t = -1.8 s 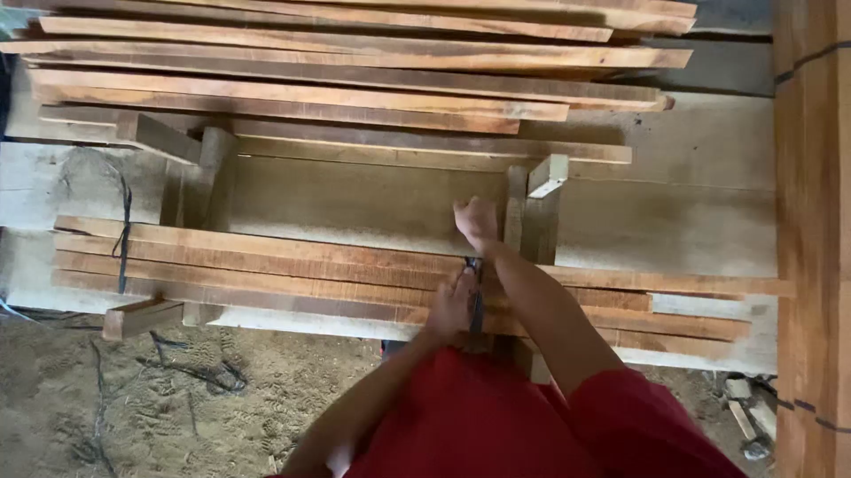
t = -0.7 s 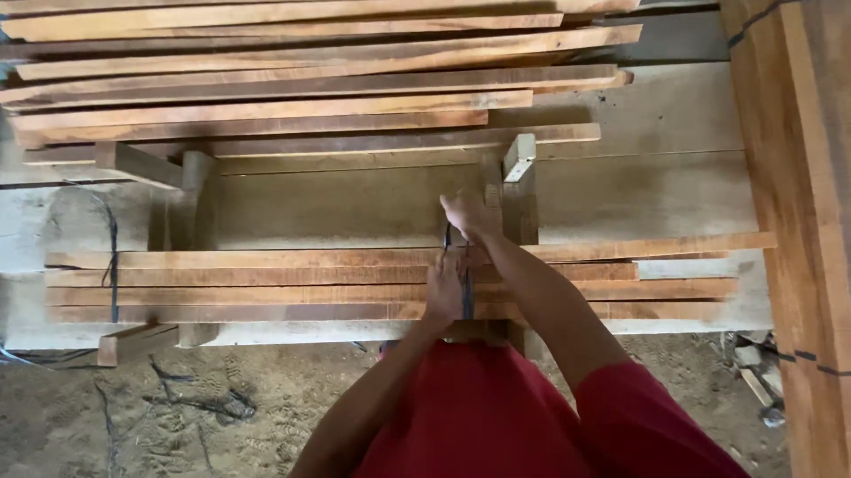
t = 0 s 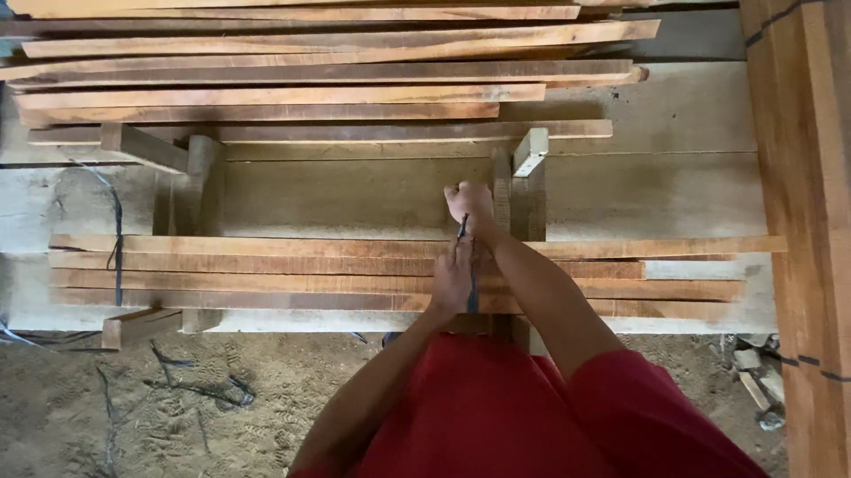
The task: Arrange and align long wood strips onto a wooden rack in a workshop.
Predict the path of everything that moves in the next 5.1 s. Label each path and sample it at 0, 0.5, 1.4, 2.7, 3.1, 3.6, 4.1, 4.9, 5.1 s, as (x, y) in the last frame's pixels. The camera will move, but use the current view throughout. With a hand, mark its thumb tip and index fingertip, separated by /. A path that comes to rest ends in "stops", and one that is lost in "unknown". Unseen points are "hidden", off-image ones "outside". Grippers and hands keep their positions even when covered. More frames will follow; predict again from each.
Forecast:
left hand: (469, 241)/(473, 241) (470, 250)/(471, 247) (463, 194)/(468, 214) (478, 235)/(474, 226) (487, 239)/(476, 235) (479, 236)/(473, 238) (463, 248)/(472, 227) (475, 239)/(471, 232) (475, 240)/(470, 237)
right hand: (446, 191)/(459, 202) (449, 214)/(456, 215) (487, 259)/(474, 244) (492, 206)/(492, 236) (472, 185)/(458, 196) (480, 240)/(478, 230) (481, 239)/(493, 241) (481, 224)/(483, 226) (484, 222)/(484, 228)

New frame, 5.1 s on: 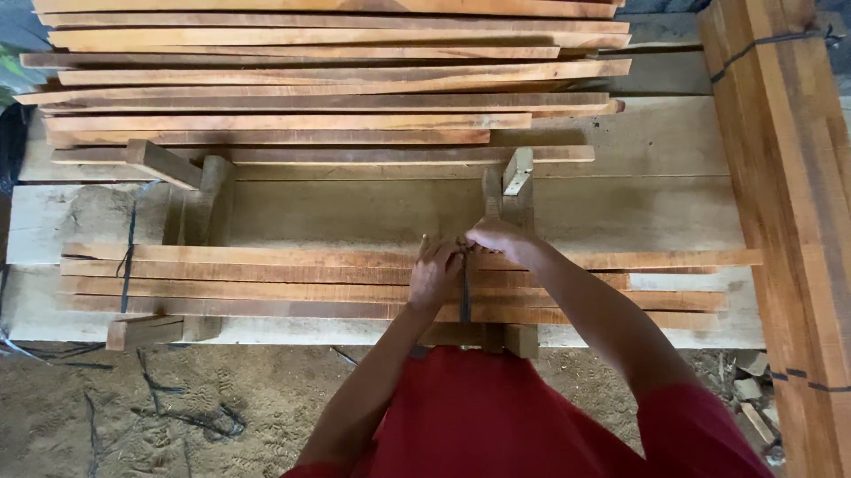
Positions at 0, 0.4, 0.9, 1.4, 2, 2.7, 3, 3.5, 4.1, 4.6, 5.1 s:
tied bundle of wood strips: (403, 284) (403, 284) (403, 284) (410, 290) (392, 290) (412, 241) (407, 234) (396, 213) (381, 216) (412, 215) (406, 258)
black tying strap: (465, 271) (465, 272) (466, 279) (479, 283) (480, 254) stops
left hand: (462, 255)/(457, 252) (467, 252)/(459, 256) (466, 271)/(458, 280) (433, 285)/(429, 263) (296, 314)/(281, 269) (280, 243)/(288, 210) (282, 241)/(277, 209) (269, 227)/(259, 184) (295, 235)/(297, 187) (312, 216)/(311, 179) (300, 261)/(299, 226)
right hand: (472, 241)/(472, 247) (470, 240)/(470, 247) (455, 217)/(446, 206) (451, 223)/(458, 218) (425, 321)/(431, 271) (466, 253)/(470, 225) (441, 251)/(459, 221) (448, 227)/(466, 197) (425, 222)/(437, 183) (444, 226)/(459, 197) (439, 270)/(454, 241)

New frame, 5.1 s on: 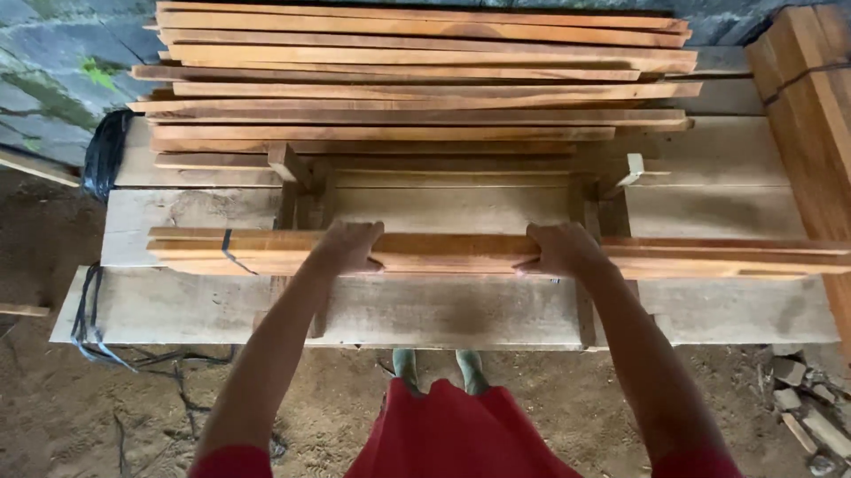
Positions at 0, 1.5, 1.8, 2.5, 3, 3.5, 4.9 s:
tied bundle of wood strips: (499, 254) (489, 226) (488, 223) (500, 237) (493, 233) (497, 243) (485, 227)
left hand: (377, 264)/(378, 231) (400, 270)/(398, 214) (373, 244)/(401, 209) (379, 254)/(379, 212) (378, 246)/(373, 216) (384, 249)/(383, 209) (385, 236)/(377, 205)
right hand: (523, 267)/(535, 242) (495, 266)/(503, 215) (520, 252)/(499, 208) (515, 255)/(526, 222) (521, 247)/(535, 216) (514, 251)/(528, 237) (506, 228)/(513, 199)

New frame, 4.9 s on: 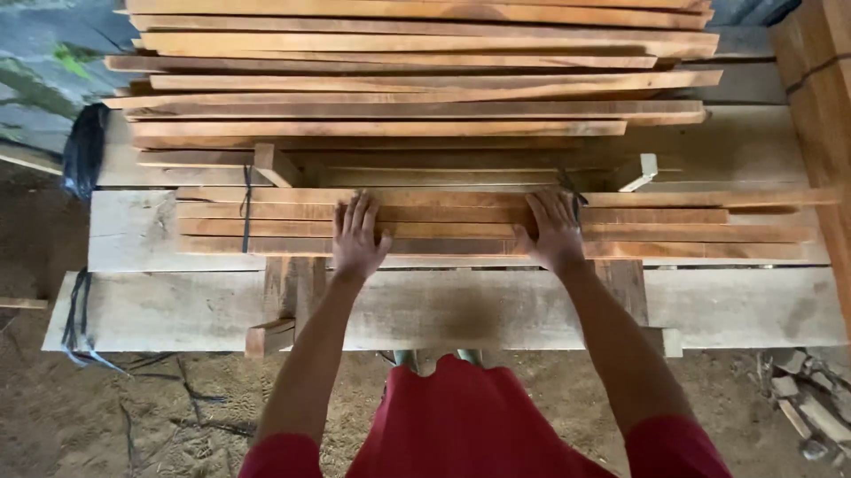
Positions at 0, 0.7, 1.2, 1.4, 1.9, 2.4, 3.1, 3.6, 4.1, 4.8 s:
tied bundle of wood strips: (495, 223) (506, 231) (494, 220) (482, 211) (477, 172) (552, 179) (681, 266) (709, 283) (700, 292) (716, 293)
left hand: (386, 231)/(378, 198) (387, 246)/(399, 253) (370, 255)/(378, 252) (361, 249)/(368, 245) (333, 210)/(335, 186) (481, 192)/(478, 168) (764, 213)/(675, 188) (789, 154)/(732, 153) (800, 154)/(753, 154) (796, 235)/(767, 184)
right hand: (517, 224)/(526, 193) (509, 196)/(542, 218) (523, 204)/(563, 217) (518, 210)/(569, 197) (567, 215)/(625, 201) (730, 288)/(768, 304) outside outside outside/(836, 332) (776, 292)/outside

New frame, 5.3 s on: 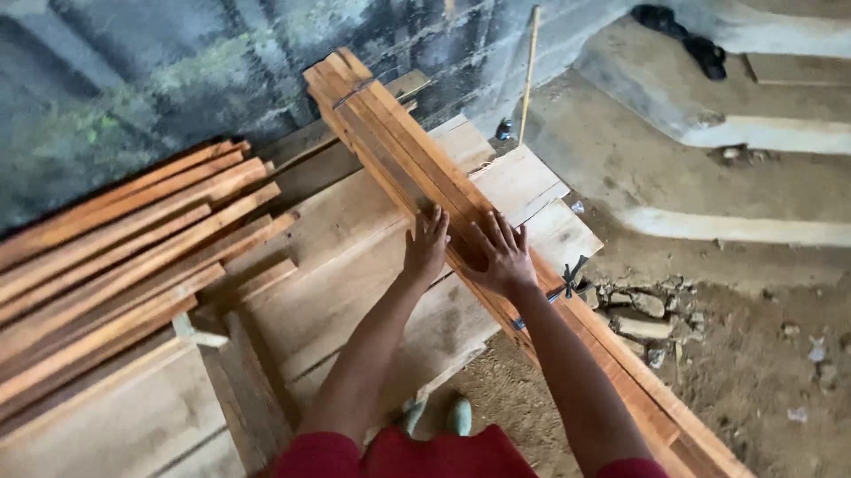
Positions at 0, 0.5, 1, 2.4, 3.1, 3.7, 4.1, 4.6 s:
tied bundle of wood strips: (505, 266) (512, 228) (435, 91) stops
long thin wood strip: hidden hidden (8, 275) (8, 275) (8, 275) (8, 275) (18, 280) (27, 281)
left hand: (447, 239)/(446, 212) (438, 260)/(444, 238) (305, 328)/(301, 296) (88, 421)/(72, 404) (58, 371)/(23, 349) (30, 335)/(11, 323) (47, 325)/(1, 299) (50, 319)/(8, 309)
right hand: (463, 274)/(471, 223) (479, 250)/(490, 216) (369, 293)/(374, 248) (230, 314)/(219, 276) (188, 277)/(178, 248) (196, 237)/(189, 219) (167, 241)/(148, 220) (159, 252)/(163, 227)

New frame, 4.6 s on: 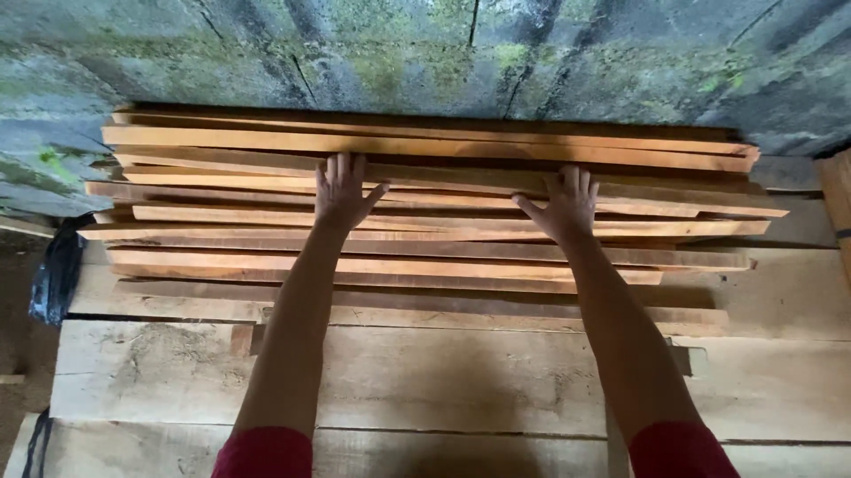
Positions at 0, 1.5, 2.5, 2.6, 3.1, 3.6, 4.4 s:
long thin wood strip: (449, 178) (512, 351) (477, 353) (473, 350) (471, 356) (474, 355) (478, 369)
left hand: (384, 189)/(362, 158) (390, 336)/(371, 319) (390, 347)/(375, 343) (386, 344)/(374, 338) (384, 347)/(371, 338) (387, 345)/(373, 336) (405, 357)/(388, 323)
right hand: (517, 198)/(544, 181) (565, 336)/(581, 317) (554, 362)/(571, 357) (555, 360)/(571, 355) (559, 353)/(576, 350) (561, 349)/(576, 347) (549, 362)/(558, 329)

